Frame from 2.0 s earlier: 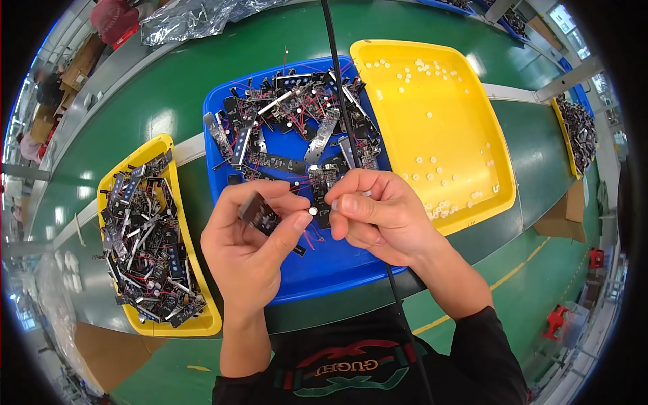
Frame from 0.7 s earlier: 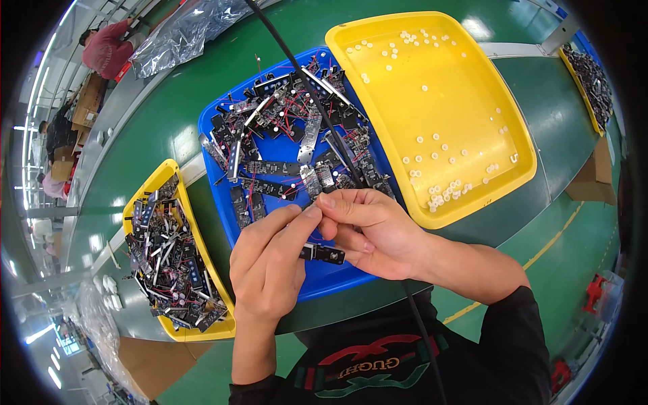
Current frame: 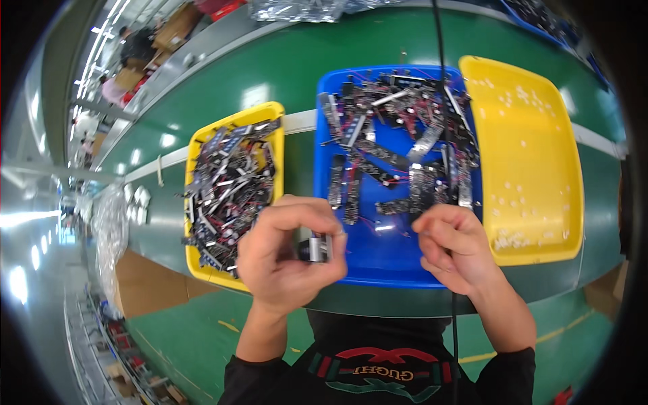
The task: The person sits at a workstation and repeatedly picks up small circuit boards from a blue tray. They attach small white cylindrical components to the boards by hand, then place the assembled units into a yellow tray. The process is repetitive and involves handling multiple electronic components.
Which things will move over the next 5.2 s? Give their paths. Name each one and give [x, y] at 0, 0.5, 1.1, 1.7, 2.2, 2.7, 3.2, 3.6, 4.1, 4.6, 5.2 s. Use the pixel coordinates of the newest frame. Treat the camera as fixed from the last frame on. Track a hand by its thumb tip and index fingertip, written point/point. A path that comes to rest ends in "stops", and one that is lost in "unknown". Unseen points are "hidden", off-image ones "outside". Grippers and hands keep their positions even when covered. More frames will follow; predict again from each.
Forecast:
black circuit board with wires: [316, 248] [173, 137] hidden hidden hidden hidden hidden hidden hidden hidden hidden
black circuit board with wires: [394, 207] [394, 207] [394, 207] [393, 210] [377, 229] [399, 215] [377, 221] [384, 228] [384, 235] [387, 233] [160, 201]
small white cap: hidden hidden [459, 194] [455, 195] [453, 191] [431, 215] [431, 217] [430, 216] [428, 217] [420, 227] hidden
left hand: [340, 236]/[323, 215] [184, 144]/[181, 132] [365, 226]/[368, 196] [382, 223]/[387, 205] [370, 246]/[386, 215] [387, 219]/[395, 197] [404, 223]/[409, 199] [409, 226]/[420, 207] [403, 227]/[421, 209] [420, 247]/[419, 220] [183, 173]/[176, 172]
right hand: [434, 223]/[416, 228] [432, 225]/[414, 222] [468, 194]/[455, 185] [466, 195]/[453, 182] [464, 195]/[451, 179] [437, 218]/[425, 204] [436, 224]/[434, 207] [436, 222]/[435, 210] [433, 223]/[430, 212] [422, 228]/[425, 218] [479, 181]/[481, 214]

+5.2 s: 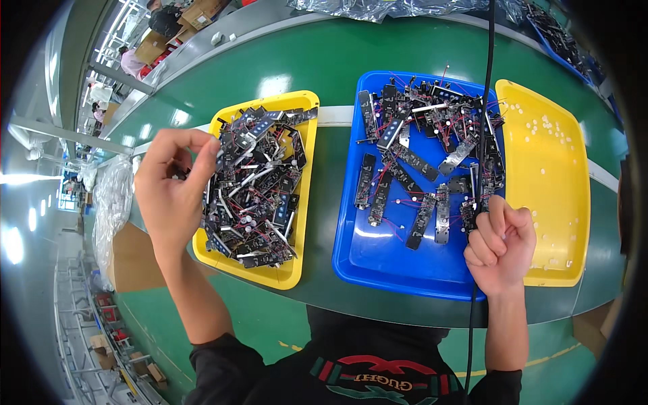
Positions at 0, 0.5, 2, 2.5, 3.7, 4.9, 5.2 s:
black circuit board with wires: [380, 198] [380, 198] [406, 231] [416, 245] hidden [411, 213] [403, 219]
small white cap: hidden hidden [478, 238] [467, 237] [465, 222] [447, 212] [443, 211]
left hand: [213, 145]/[205, 143] [229, 157]/[215, 134] [425, 241]/[428, 238] [441, 250]/[445, 240] [461, 233]/[453, 232] [440, 212]/[438, 205] [439, 215]/[436, 206]
right hand: [507, 202]/[505, 233] [494, 195]/[476, 192] [483, 247]/[474, 225] [474, 240]/[467, 230] [478, 217]/[469, 221] [466, 221]/[452, 214] [461, 222]/[445, 213]

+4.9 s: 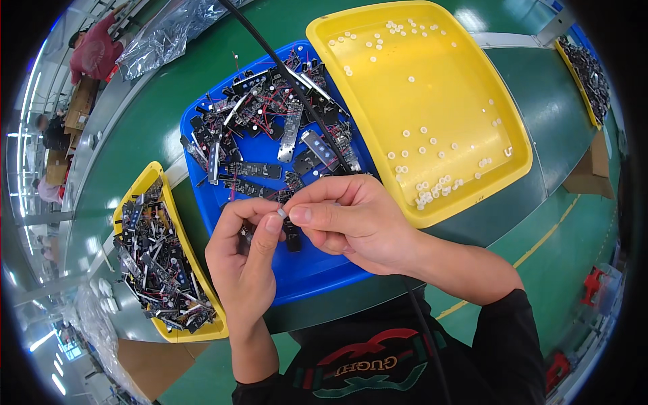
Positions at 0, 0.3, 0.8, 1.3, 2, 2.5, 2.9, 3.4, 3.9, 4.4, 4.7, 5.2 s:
black circuit board with wires: [246, 236] [243, 246] [70, 245] hidden hidden hidden hidden hidden hidden hidden hidden hidden
black circuit board with wires: [231, 225] [231, 225] [231, 225] [231, 225] [231, 225] [231, 225] [239, 298] [254, 242] [242, 225] [258, 228] [252, 235] [236, 231]
handful of small white caps: hidden hidden hidden hidden hidden [338, 229] [338, 238] [338, 237] [331, 228] [324, 219] [328, 217] [330, 214]
left hand: [276, 216]/[276, 208] [278, 218]/[272, 211] [78, 226]/[78, 226] [119, 217]/[120, 224] [106, 218]/[104, 222] [247, 268]/[234, 251] [209, 273]/[219, 268] [220, 238]/[236, 208] [224, 227]/[242, 199] [237, 231]/[259, 196] [256, 250]/[266, 195] [273, 244]/[255, 225]
right hand: [302, 211]/[286, 212] [301, 213]/[282, 213] [338, 196]/[317, 199] [318, 191]/[297, 213] [321, 203]/[289, 208] [317, 201]/[285, 209] [307, 210]/[291, 227] [304, 221]/[281, 220] [307, 221]/[285, 211] [304, 234]/[289, 222] [303, 228]/[293, 225] [302, 222]/[297, 223]

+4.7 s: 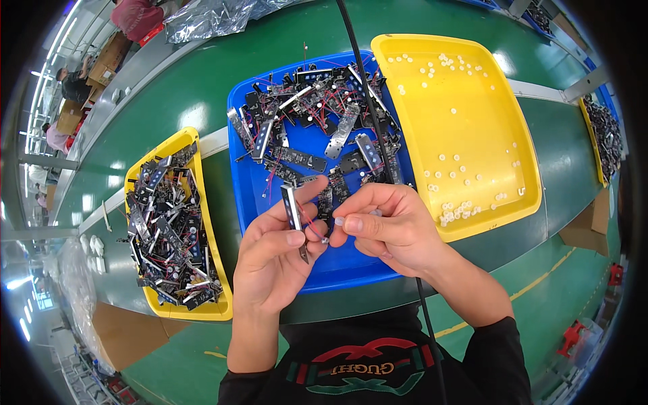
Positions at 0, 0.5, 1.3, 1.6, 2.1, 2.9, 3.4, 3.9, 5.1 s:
black circuit board with wires: [294, 218] [282, 209] [283, 211] [287, 215] [288, 216] [290, 214] [222, 240] [104, 188] hidden
small white cap: [339, 221] [340, 217] [341, 215] [344, 214] [350, 211] [341, 223] hidden hidden hidden
handful of small white caps: [376, 214] [378, 211] [381, 208] [380, 208] [387, 207] [387, 221] [386, 223] [386, 222] [390, 206]
left hand: [301, 232]/[315, 183] [319, 229]/[303, 208] [330, 223]/[302, 213] [335, 226]/[310, 217] [336, 226]/[302, 212] [333, 225]/[303, 211] [261, 232]/[224, 240] [118, 196]/[112, 188] [324, 227]/[315, 193]
right hand: [351, 219]/[340, 215] [352, 213]/[343, 214] [350, 212]/[347, 212] [352, 213]/[348, 213] [357, 214]/[358, 212] [353, 234]/[345, 221] [377, 201]/[351, 186] [370, 199]/[340, 174] [373, 166]/[343, 172]

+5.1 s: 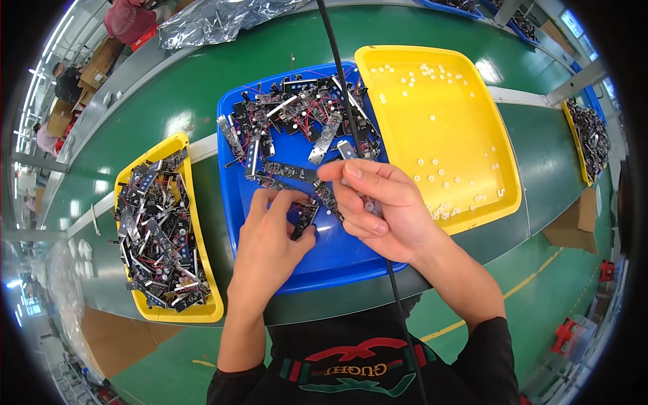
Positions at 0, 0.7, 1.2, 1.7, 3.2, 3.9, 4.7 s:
black circuit board with wires: [303, 219] [282, 220] [274, 219] [275, 224] [205, 230] [207, 208] [199, 193]
small white cap: hidden hidden hidden [332, 213] [242, 218] hidden hidden
left hand: [309, 230]/[300, 197] [276, 216]/[276, 176] [297, 224]/[274, 196] [302, 232]/[273, 203] [222, 223]/[198, 194] [182, 183]/[177, 166] [183, 183]/[183, 168]
right hand: [355, 169]/[326, 175] [359, 180]/[329, 183] [341, 206]/[323, 203] [338, 214]/[336, 208] [336, 213]/[321, 205] [326, 213]/[310, 215] [323, 220]/[308, 219]

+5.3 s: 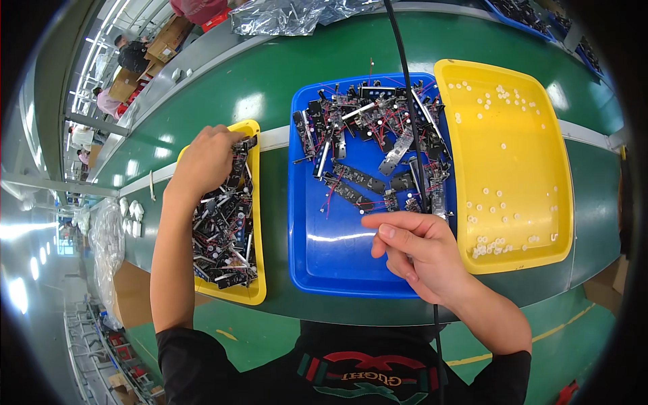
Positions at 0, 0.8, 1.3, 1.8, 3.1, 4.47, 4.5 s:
black circuit board with wires: [350, 194] [354, 222] [362, 214] [347, 196] [341, 210] [327, 213] [328, 214]
small white cap: hidden hidden [403, 204] [411, 197] [391, 212] [373, 225] [374, 223]
left hand: [229, 148]/[239, 133] [352, 228]/[365, 194] [343, 193]/[354, 166] [347, 207]/[346, 176] [343, 212]/[359, 177] [368, 227]/[342, 194] [368, 224]/[341, 194]
right hand: [388, 227]/[371, 221] [427, 190]/[409, 179] [413, 206]/[397, 194] [417, 202]/[402, 188] [399, 219]/[394, 212] [384, 236]/[377, 222] [383, 237]/[377, 222]

